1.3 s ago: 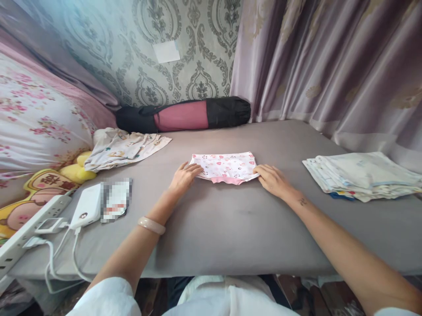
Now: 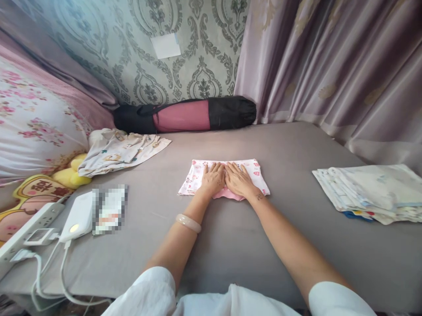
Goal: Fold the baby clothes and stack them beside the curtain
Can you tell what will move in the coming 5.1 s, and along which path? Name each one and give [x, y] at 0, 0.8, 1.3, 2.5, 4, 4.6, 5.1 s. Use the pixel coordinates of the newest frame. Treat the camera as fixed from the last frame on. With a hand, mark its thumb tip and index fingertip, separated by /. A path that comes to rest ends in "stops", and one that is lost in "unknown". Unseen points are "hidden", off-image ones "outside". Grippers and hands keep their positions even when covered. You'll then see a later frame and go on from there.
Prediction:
left hand: [224, 173]/[224, 165] [204, 168]/[201, 164] [224, 173]/[223, 165] [210, 172]/[205, 164] [194, 182]/[191, 173] [194, 184]/[191, 174] [197, 187]/[198, 179]
right hand: [227, 175]/[225, 166] [248, 167]/[255, 162] [228, 174]/[226, 165] [243, 172]/[244, 164] [234, 174]/[238, 164] [217, 175]/[222, 165] [206, 174]/[211, 165]

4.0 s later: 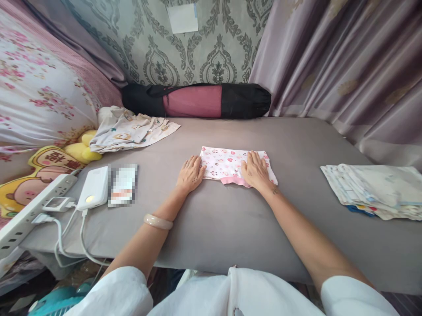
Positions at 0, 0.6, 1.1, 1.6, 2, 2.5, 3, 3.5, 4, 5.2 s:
left hand: [204, 167]/[202, 158] [204, 168]/[202, 159] [208, 172]/[209, 165] [203, 168]/[206, 163] [191, 165]/[195, 156] [185, 165]/[190, 155] [186, 164]/[188, 154] [208, 170]/[210, 161] stops
right hand: [245, 163]/[249, 154] [227, 162]/[232, 154] [217, 161]/[221, 153] [210, 158]/[214, 151] [204, 155]/[207, 147] [198, 157]/[202, 149] [194, 164]/[197, 156] [217, 156]/[221, 149] [227, 157]/[232, 150] [252, 157]/[257, 152]

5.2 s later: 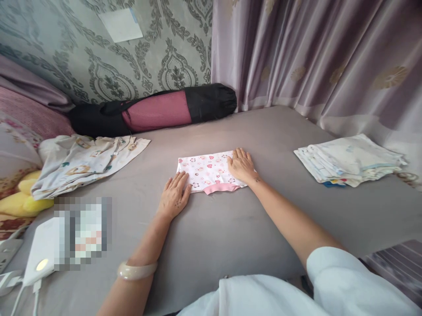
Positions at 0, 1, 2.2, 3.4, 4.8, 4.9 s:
pink patterned baby top: [214, 171] [215, 171] [212, 174] [230, 164] [371, 142] [362, 144]
left hand: [190, 186]/[189, 175] [189, 186]/[189, 175] [180, 173]/[178, 176] unknown
right hand: [230, 157]/[234, 151] [218, 173]/[220, 160] [245, 160]/[245, 164] [266, 157]/[273, 159] unknown

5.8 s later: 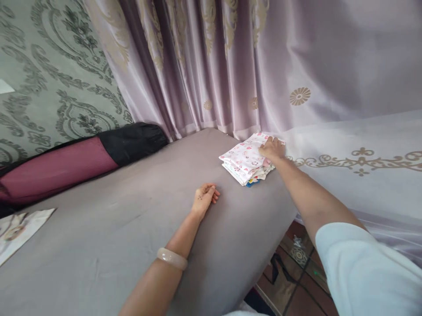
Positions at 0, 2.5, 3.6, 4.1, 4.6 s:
white lion-print baby shirt: [20, 230] [20, 230] outside outside hidden
left hand: [216, 186]/[216, 186] [146, 226]/[150, 227] outside outside unknown
right hand: [262, 146]/[270, 139] [173, 197]/[170, 180] [149, 222]/[152, 207] stops

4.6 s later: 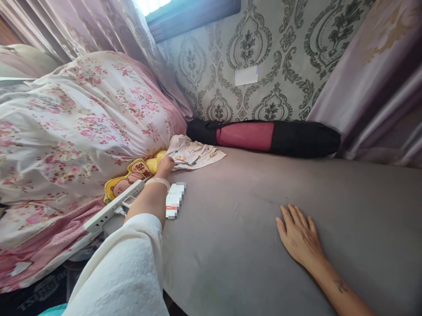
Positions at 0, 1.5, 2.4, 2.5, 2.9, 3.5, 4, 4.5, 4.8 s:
white lion-print baby shirt: hidden [261, 186] [292, 198] [291, 198] [293, 198] [304, 199] [346, 213] [329, 188] [330, 161]
right hand: [281, 219]/[283, 208] [292, 212]/[300, 196] [340, 209]/[338, 212] [340, 209]/[338, 212] [343, 209]/[346, 214] [348, 208]/[346, 204] outside outside outside/[413, 134]

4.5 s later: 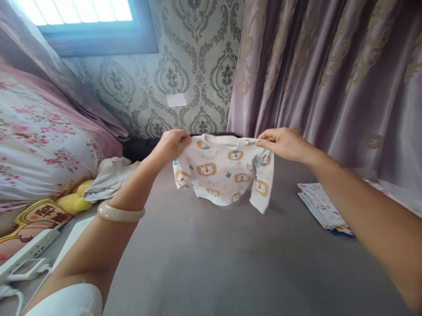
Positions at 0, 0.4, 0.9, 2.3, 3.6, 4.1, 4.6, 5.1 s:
white lion-print baby shirt: [222, 170] [222, 155] [218, 161] [223, 179] [218, 158] [217, 174] [219, 209] [219, 211]
left hand: [189, 139]/[189, 142] [189, 130]/[188, 133] [186, 129]/[184, 131] unknown
right hand: [257, 141]/[260, 141] [251, 131]/[251, 136] [249, 133]/[249, 138] [244, 136]/[245, 140] [249, 136]/[251, 135] [257, 144]/[255, 141] [251, 156]/[249, 156] [237, 174]/[238, 175]

